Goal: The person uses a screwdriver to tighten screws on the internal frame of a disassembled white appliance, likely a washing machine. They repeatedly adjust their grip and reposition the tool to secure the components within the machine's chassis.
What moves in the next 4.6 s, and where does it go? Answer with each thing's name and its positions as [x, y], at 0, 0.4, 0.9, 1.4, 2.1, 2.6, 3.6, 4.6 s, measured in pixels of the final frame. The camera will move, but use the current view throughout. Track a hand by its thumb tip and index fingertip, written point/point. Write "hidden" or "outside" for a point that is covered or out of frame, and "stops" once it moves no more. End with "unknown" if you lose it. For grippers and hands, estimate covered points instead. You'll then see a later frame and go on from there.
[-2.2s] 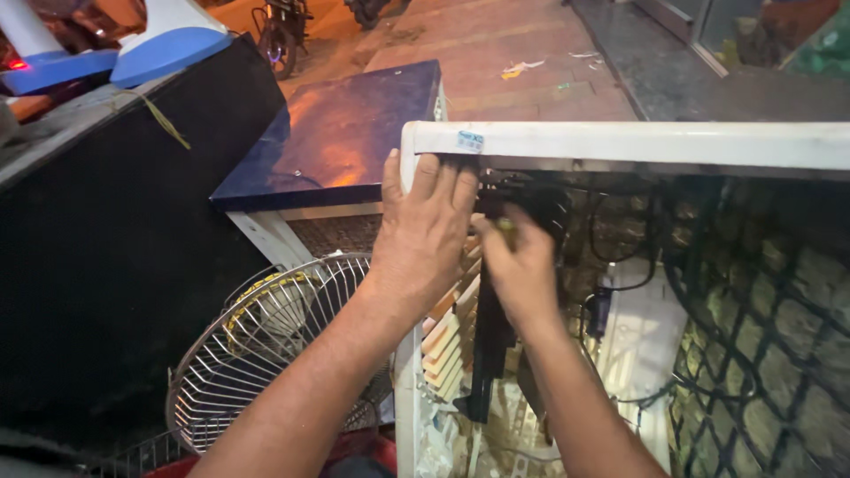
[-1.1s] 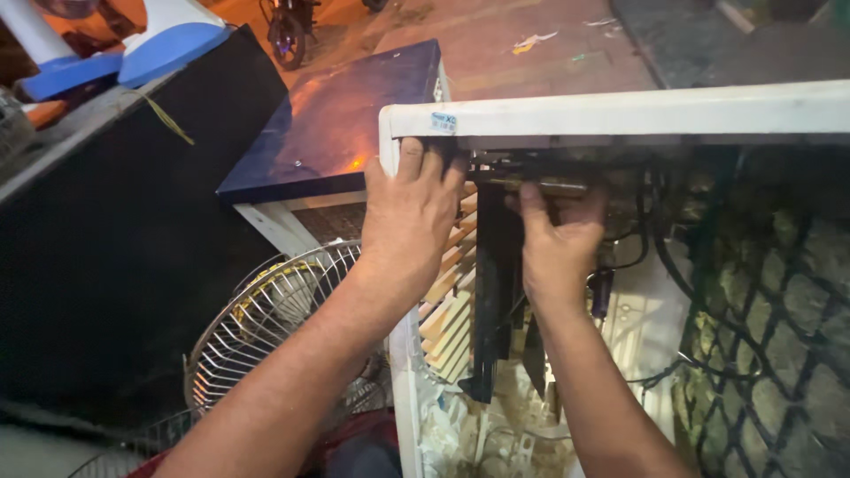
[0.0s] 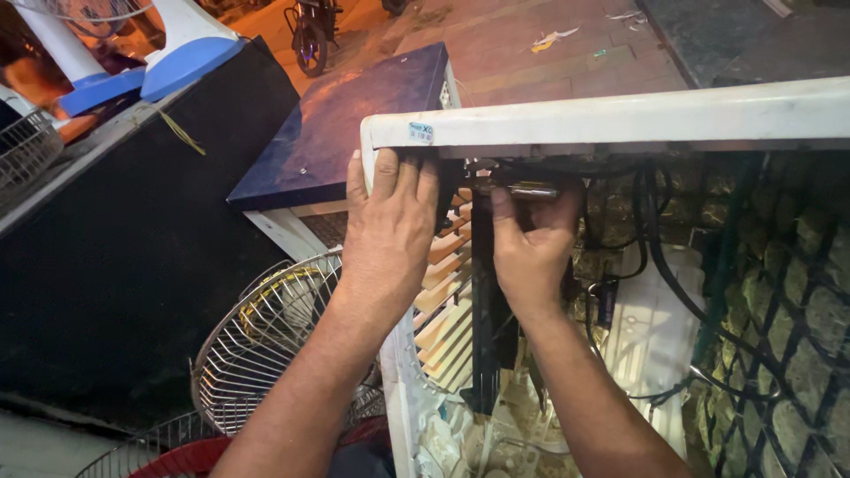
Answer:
yellow tester screwdriver: [518, 190] [515, 191] [514, 187] [509, 185] [451, 305] [455, 301] [463, 281] [461, 282]
white power cord: hidden hidden hidden [367, 314] [379, 321] [397, 286] [409, 246] [414, 236]
left hand: [415, 216]/[424, 147] [416, 218]/[424, 149] [401, 285]/[390, 216] [396, 407]/[365, 367] [417, 417]/[404, 397] [401, 330]/[394, 293] [453, 311]/[417, 257] [444, 321]/[402, 269]
right hand: [495, 193]/[541, 159] [495, 193]/[540, 159] [494, 192]/[542, 159] [494, 191]/[525, 173] [449, 221]/[431, 239] [460, 224]/[437, 245] [454, 224]/[433, 250] [458, 231]/[429, 238]

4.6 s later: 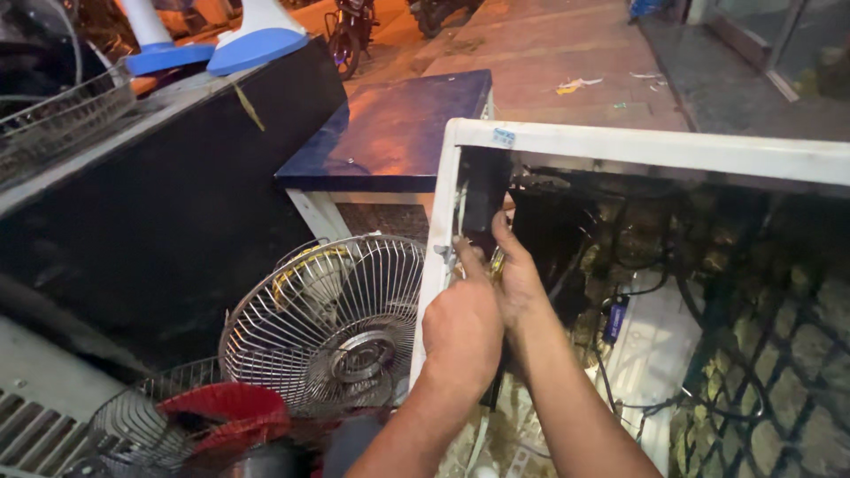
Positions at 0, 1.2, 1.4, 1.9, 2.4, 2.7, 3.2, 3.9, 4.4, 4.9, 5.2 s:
yellow tester screwdriver: [495, 264] [491, 276] [493, 276] [508, 270] [504, 269] [501, 268] [500, 272] hidden hidden [523, 214] [519, 216]
white power cord: [461, 219] [447, 226] [453, 226] [413, 209] [406, 215] [427, 226] hidden hidden hidden hidden hidden
left hand: [477, 290]/[449, 241] [417, 260]/[422, 233] [433, 258]/[437, 226] [415, 211]/[409, 203] [399, 217]/[397, 197] [403, 243]/[403, 211] [447, 250]/[449, 215] [469, 230]/[456, 191] [478, 236]/[462, 178] [466, 227]/[427, 161] [465, 211]/[429, 168]
right hand: [503, 218]/[473, 223] [501, 209]/[482, 233] [502, 210]/[490, 230] [510, 204]/[482, 226] [505, 205]/[469, 224] [502, 205]/[470, 225] [497, 206]/[478, 225] [500, 210]/[481, 222] [492, 203]/[483, 219] [482, 212]/[509, 188] [489, 211]/[509, 189]

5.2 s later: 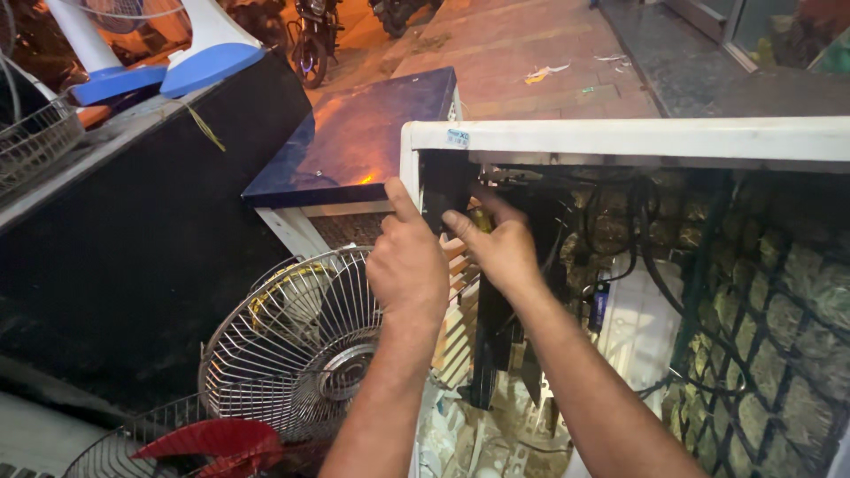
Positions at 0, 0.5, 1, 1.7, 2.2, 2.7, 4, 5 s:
right hand: [448, 219]/[467, 194] [447, 233]/[466, 191] [468, 200]/[465, 209] [493, 185]/[506, 178] [484, 181]/[487, 178] [475, 179]/[476, 170] [467, 165]/[488, 153] [492, 151]/[489, 151]

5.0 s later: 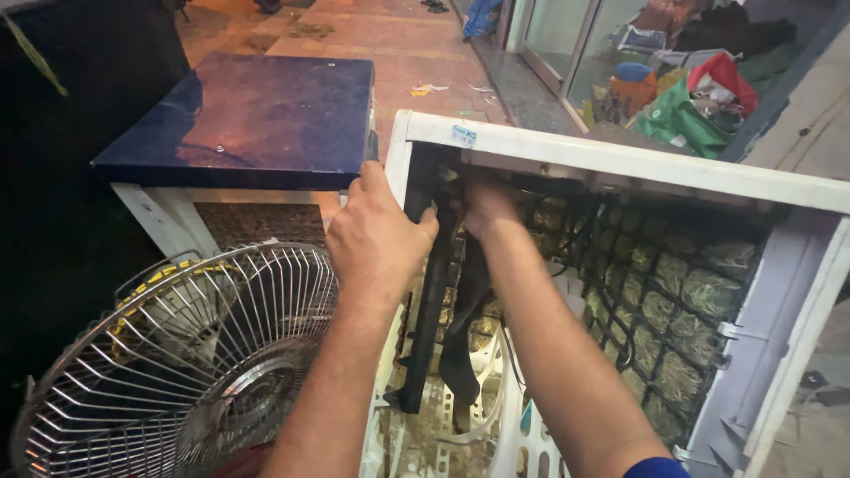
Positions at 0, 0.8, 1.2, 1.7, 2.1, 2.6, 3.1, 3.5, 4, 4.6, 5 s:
yellow tester screwdriver: hidden hidden hidden [462, 232] [458, 230] hidden hidden hidden hidden [483, 314] [499, 305]
left hand: [431, 212]/[375, 180] [434, 211]/[375, 179] [433, 230]/[394, 159] [405, 220]/[408, 169] [398, 214]/[407, 168] [397, 216]/[400, 187] [399, 217]/[397, 194] [401, 220]/[400, 183] [402, 225]/[396, 179] [411, 241]/[421, 178] [417, 244]/[413, 181]
right hand: [455, 159]/[451, 159] [451, 164]/[454, 165] [453, 157]/[448, 176] [466, 146]/[456, 164] [460, 151]/[452, 166] [450, 152]/[443, 172] [448, 167]/[450, 170] [450, 167]/[444, 161] [446, 150]/[442, 166] [484, 250]/[481, 229] [477, 234]/[471, 216]

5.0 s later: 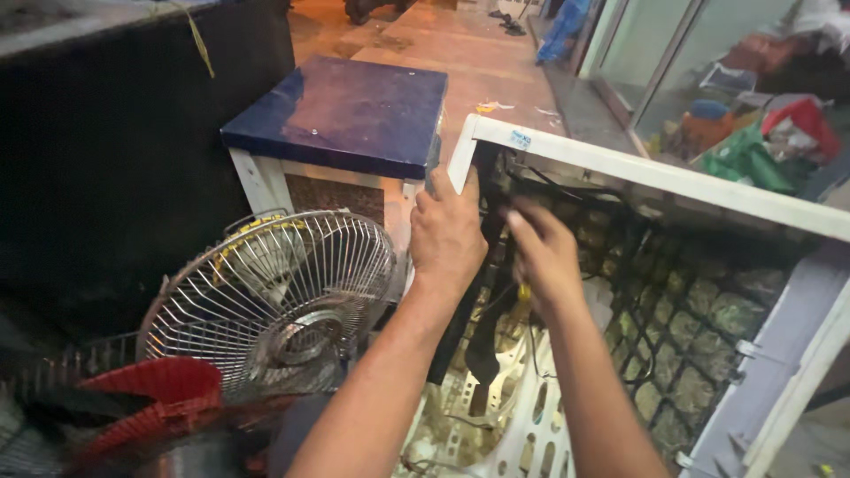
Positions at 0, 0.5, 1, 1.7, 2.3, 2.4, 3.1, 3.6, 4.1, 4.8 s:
yellow tester screwdriver: [523, 288] [490, 239] [505, 265] [526, 302] [532, 204] [531, 203] [524, 212] [525, 206] [531, 203] [532, 205]
left hand: [461, 222]/[466, 168] [485, 216]/[464, 134] [497, 189]/[476, 165] [492, 195]/[473, 169] [484, 191]/[473, 168] [484, 190]/[475, 168] [495, 193]/[480, 166] [478, 194]/[469, 169] stops
right hand: [513, 222]/[512, 209] [486, 187]/[487, 203] [515, 196]/[507, 195] [549, 330]/[546, 313] [540, 208]/[557, 200] [537, 208]/[555, 197] [520, 215]/[542, 205] [519, 206]/[544, 196] [529, 205]/[555, 194] [528, 205]/[551, 196]

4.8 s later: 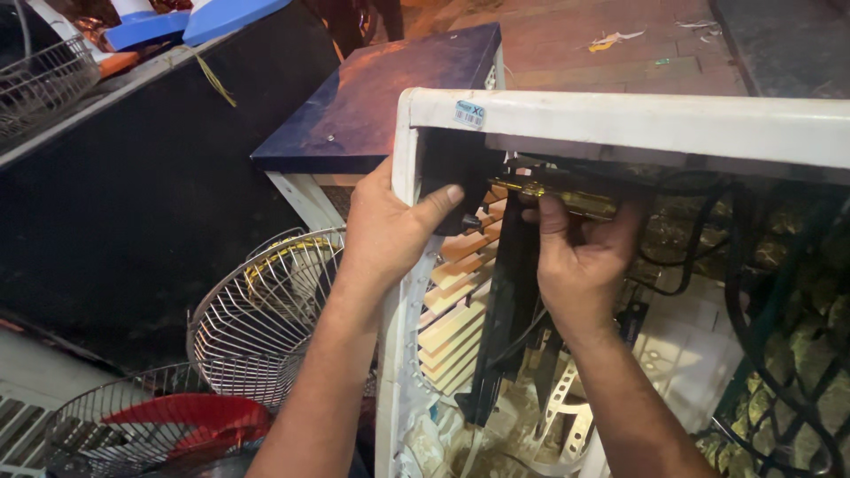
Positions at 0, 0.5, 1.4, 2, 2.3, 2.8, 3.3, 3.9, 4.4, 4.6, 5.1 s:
yellow tester screwdriver: [555, 197] [553, 199] [556, 199] [561, 200] [558, 197] [568, 211] [610, 342] outside outside outside outside
left hand: [457, 194]/[450, 162] [461, 192]/[452, 161] [458, 193]/[450, 160] [459, 194]/[441, 154] [510, 267]/[478, 238] [487, 231]/[491, 207] outside outside outside outside outside/[489, 476]
right hand: [546, 200]/[589, 175] [544, 200]/[586, 174] [548, 201]/[594, 171] [555, 200]/[597, 175] [555, 200]/[593, 177] [573, 210]/[609, 190] [623, 295]/[632, 285] outside/[749, 468] outside/[711, 451] outside/[730, 471] outside

